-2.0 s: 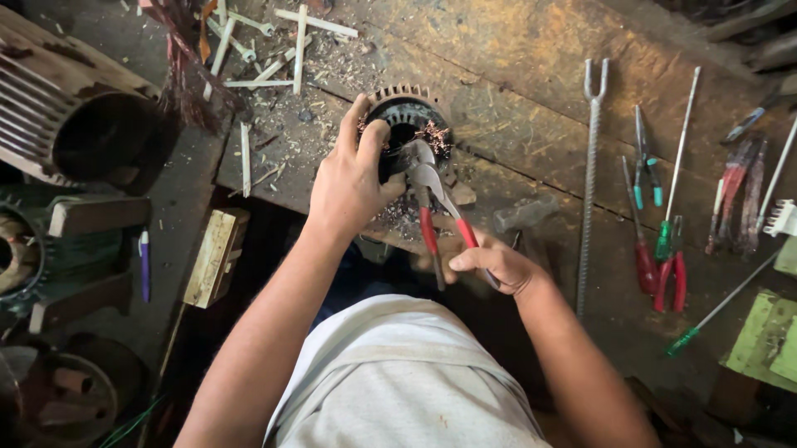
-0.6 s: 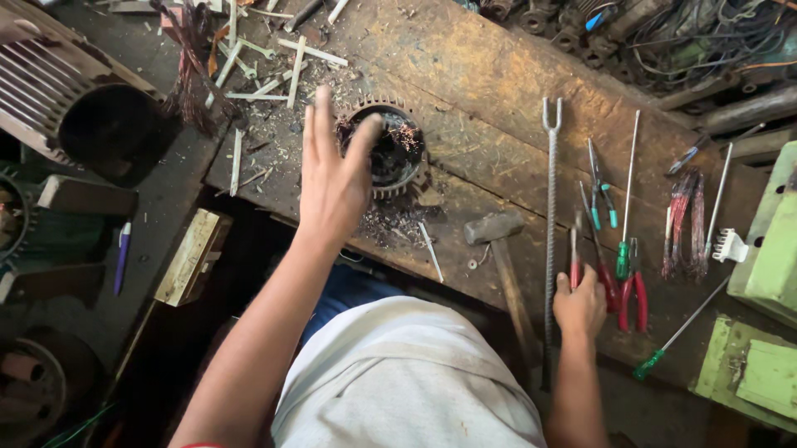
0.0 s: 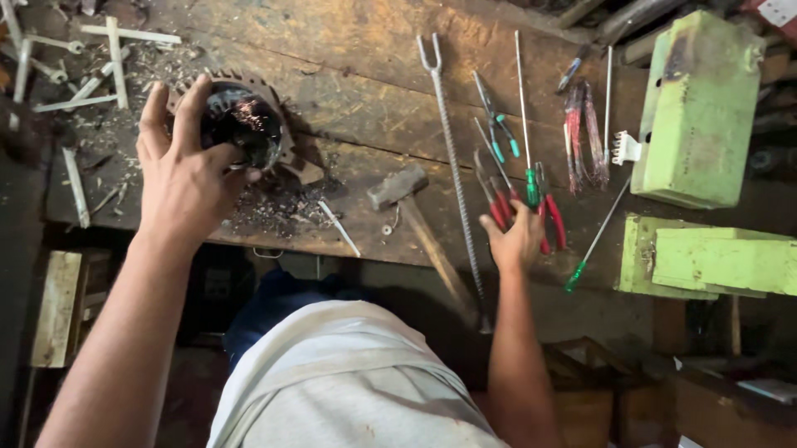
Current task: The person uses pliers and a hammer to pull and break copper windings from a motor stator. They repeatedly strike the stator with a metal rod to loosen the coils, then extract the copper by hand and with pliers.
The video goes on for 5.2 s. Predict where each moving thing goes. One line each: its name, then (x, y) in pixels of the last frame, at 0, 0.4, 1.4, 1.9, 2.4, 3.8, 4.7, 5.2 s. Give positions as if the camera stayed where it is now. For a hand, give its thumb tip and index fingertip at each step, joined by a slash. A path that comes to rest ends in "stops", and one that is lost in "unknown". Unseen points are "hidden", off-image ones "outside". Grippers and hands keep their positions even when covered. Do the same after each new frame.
small finned motor stator with copper windings: (234, 127) (248, 131) (258, 122) (255, 132) (251, 133) (238, 127) (263, 125) (243, 126)
large pincers with red grips: (494, 199) (494, 199) (494, 199) (494, 199) (494, 199) (435, 177) (301, 161) (301, 194)
red-handled screwdriver: (502, 177) (504, 179) (302, 176) (308, 238) (301, 228) (525, 149) stops
left hand: (252, 178)/(236, 159) (233, 157)/(223, 163) (264, 150)/(260, 129) (256, 152)/(258, 113) (251, 164)/(251, 149) (241, 172)/(228, 138) (279, 173)/(242, 102) (262, 181)/(232, 104)
right hand: (487, 221)/(514, 205) (515, 205)/(528, 198) (381, 192)/(341, 169) (361, 279)/(361, 236) (338, 280)/(348, 240) (468, 237)/(477, 220) (282, 114)/(275, 121) (311, 203)/(291, 166)

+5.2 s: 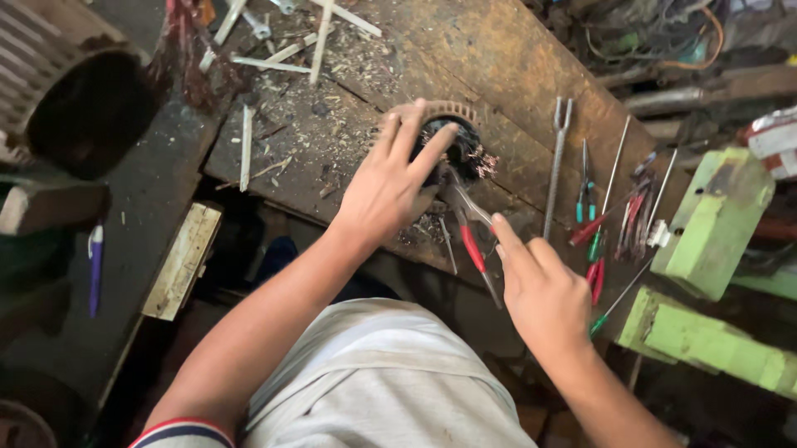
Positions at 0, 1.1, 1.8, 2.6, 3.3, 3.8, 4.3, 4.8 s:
small finned motor stator with copper windings: (438, 149) (431, 155) (431, 155) (431, 155) (431, 156) (433, 156) (438, 156) (416, 157)
large pincers with red grips: (473, 227) (478, 248) (467, 218) (454, 236) (445, 237) (420, 244) (538, 254) (562, 241)
left hand: (425, 197)/(445, 130) (502, 260)/(511, 245) (463, 263)/(490, 246) (398, 228)/(397, 179) (396, 225)/(393, 177) (392, 228)/(389, 177) (399, 214)/(383, 165) (368, 221)/(362, 188)
right hand: (501, 246)/(500, 212) (490, 301)/(483, 307) (481, 267)/(489, 250) (468, 273)/(444, 272) (446, 292)/(439, 243) (415, 256)/(431, 253) (523, 268)/(538, 268) (445, 222)/(456, 199)

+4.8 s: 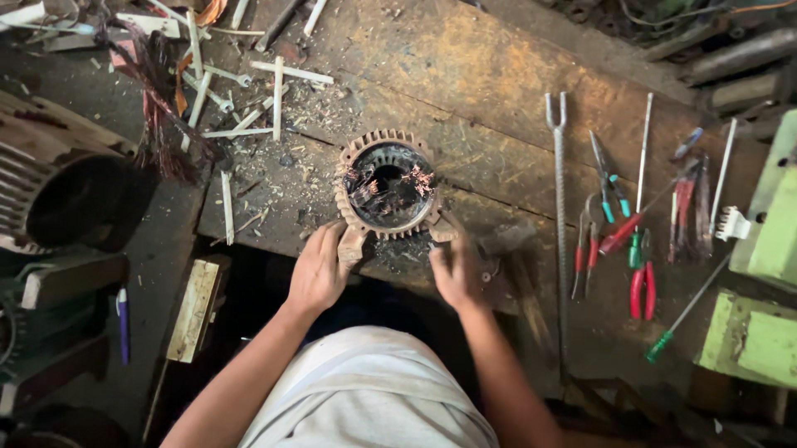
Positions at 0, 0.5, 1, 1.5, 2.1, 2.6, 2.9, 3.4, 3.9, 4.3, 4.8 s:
small finned motor stator with copper windings: (389, 185) (404, 162) (408, 198) (432, 205) (404, 208) (405, 208) (434, 210) (443, 205) (436, 199) (441, 206) (444, 205)
red-handled screwdriver: (639, 217) (639, 217) (639, 217) (639, 217) (639, 217) (639, 217) (639, 217) (629, 223) (525, 319) (509, 337) (517, 333)
left hand: (354, 255)/(343, 224) (390, 111)/(376, 114) (493, 208)/(496, 214) (537, 229)/(519, 224) (362, 153)/(400, 148) (388, 206)/(383, 152) (439, 195)/(463, 157) (453, 184)/(463, 148) (476, 164)/(459, 134) (486, 168)/(467, 136) (481, 173)/(473, 127)
right hand: (438, 244)/(447, 219) (441, 210)/(425, 213) (375, 277)/(363, 275) (458, 298)/(457, 282) (480, 252)/(492, 231) (477, 230)/(493, 207) (484, 244)/(477, 234) (597, 218)/(632, 216) (544, 351)/(552, 320) (526, 380)/(536, 349) (504, 339)/(506, 303)

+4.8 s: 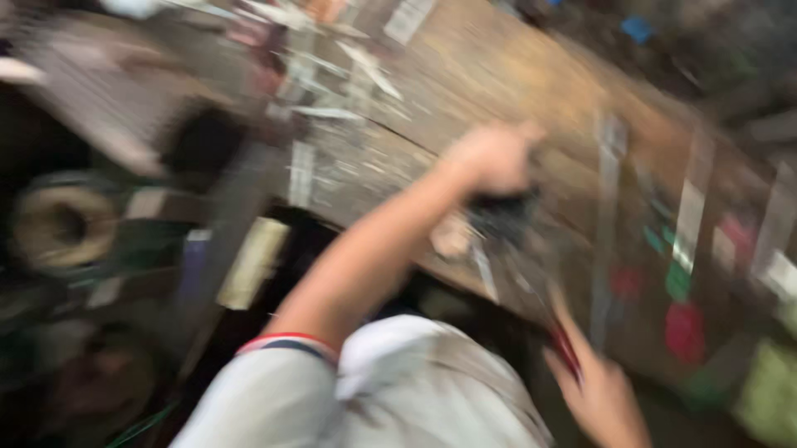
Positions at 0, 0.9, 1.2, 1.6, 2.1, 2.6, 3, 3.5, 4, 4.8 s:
small finned motor stator with copper windings: (496, 205) (496, 194) (489, 187) (470, 162) (456, 150) (475, 162) (457, 162) (509, 230) (486, 266) (480, 269)
red-handled screwdriver: (558, 326) (521, 302) (514, 303) (477, 230) (473, 169) (469, 118) (764, 235) (665, 256) stops
left hand: (536, 178)/(533, 137) (531, 164)/(511, 146) (478, 186)/(455, 148) (432, 151)/(416, 132) (432, 157)/(427, 136) (438, 150)/(427, 129) (446, 152)/(443, 115) (491, 228)/(517, 180) (464, 281)/(501, 269) (455, 280)/(488, 276)
right hand: (540, 337)/(546, 303) (498, 294)/(506, 271) (507, 347)/(517, 329) (446, 294)/(467, 300) (383, 93)/(424, 120) (414, 18)/(446, 56) outside (689, 291)/(693, 296) (518, 282)/(507, 237) (532, 292)/(539, 255)

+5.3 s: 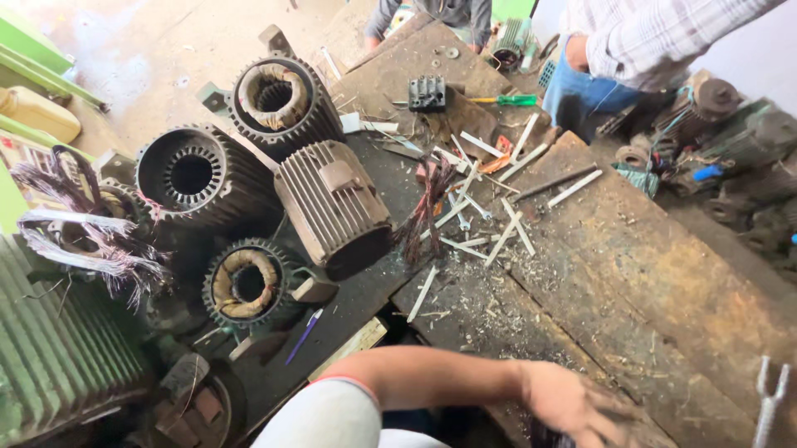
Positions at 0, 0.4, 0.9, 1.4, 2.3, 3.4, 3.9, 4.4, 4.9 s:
small finned motor stator with copper windings: (585, 429) (604, 404) (629, 389) (646, 397) (646, 397) (588, 334) (595, 342) (612, 366) (615, 366)
forked rebar rod: (766, 417) (766, 417) (766, 417) outside outside outside outside outside outside
left hand: outside (628, 377)/(671, 406) (602, 329)/(623, 317) outside outside (576, 307)/(569, 307) (580, 287)/(562, 286) outside outside

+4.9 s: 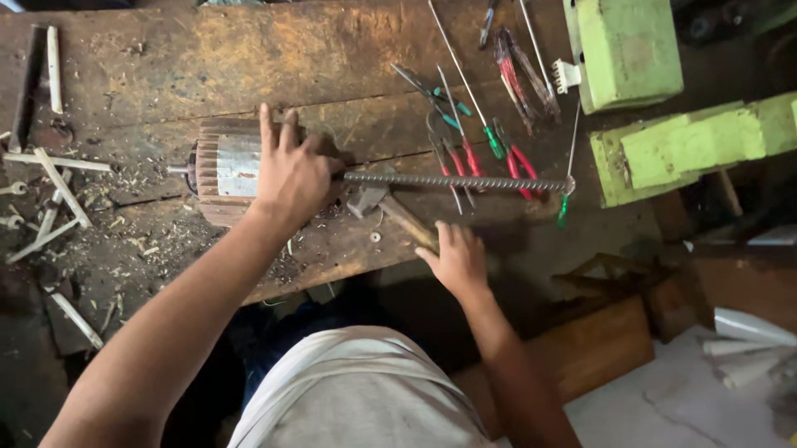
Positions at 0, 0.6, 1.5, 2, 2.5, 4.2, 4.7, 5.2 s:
small finned motor stator with copper windings: (253, 171) (246, 168) (221, 161) (212, 167) (204, 168) (172, 164) (148, 162) (152, 163)
forked rebar rod: (411, 180) (410, 181) (377, 181) (365, 169) (362, 180) (326, 175) (305, 175) (311, 177)
wooden-handled hammer: (401, 218) (399, 251) (560, 271) (726, 335) (661, 325) hidden (548, 277) (741, 343)
left hand: (342, 180)/(341, 164) (342, 189)/(335, 168) (328, 195)/(320, 158) (322, 189)/(316, 158) (308, 194)/(297, 161) (295, 191)/(279, 158) (276, 192)/(270, 158) (274, 197)/(245, 169)
right hand: (419, 248)/(437, 224) (392, 270)/(391, 265) (569, 306)/(557, 286) (687, 372)/(680, 354) (710, 318)/(709, 303) unknown

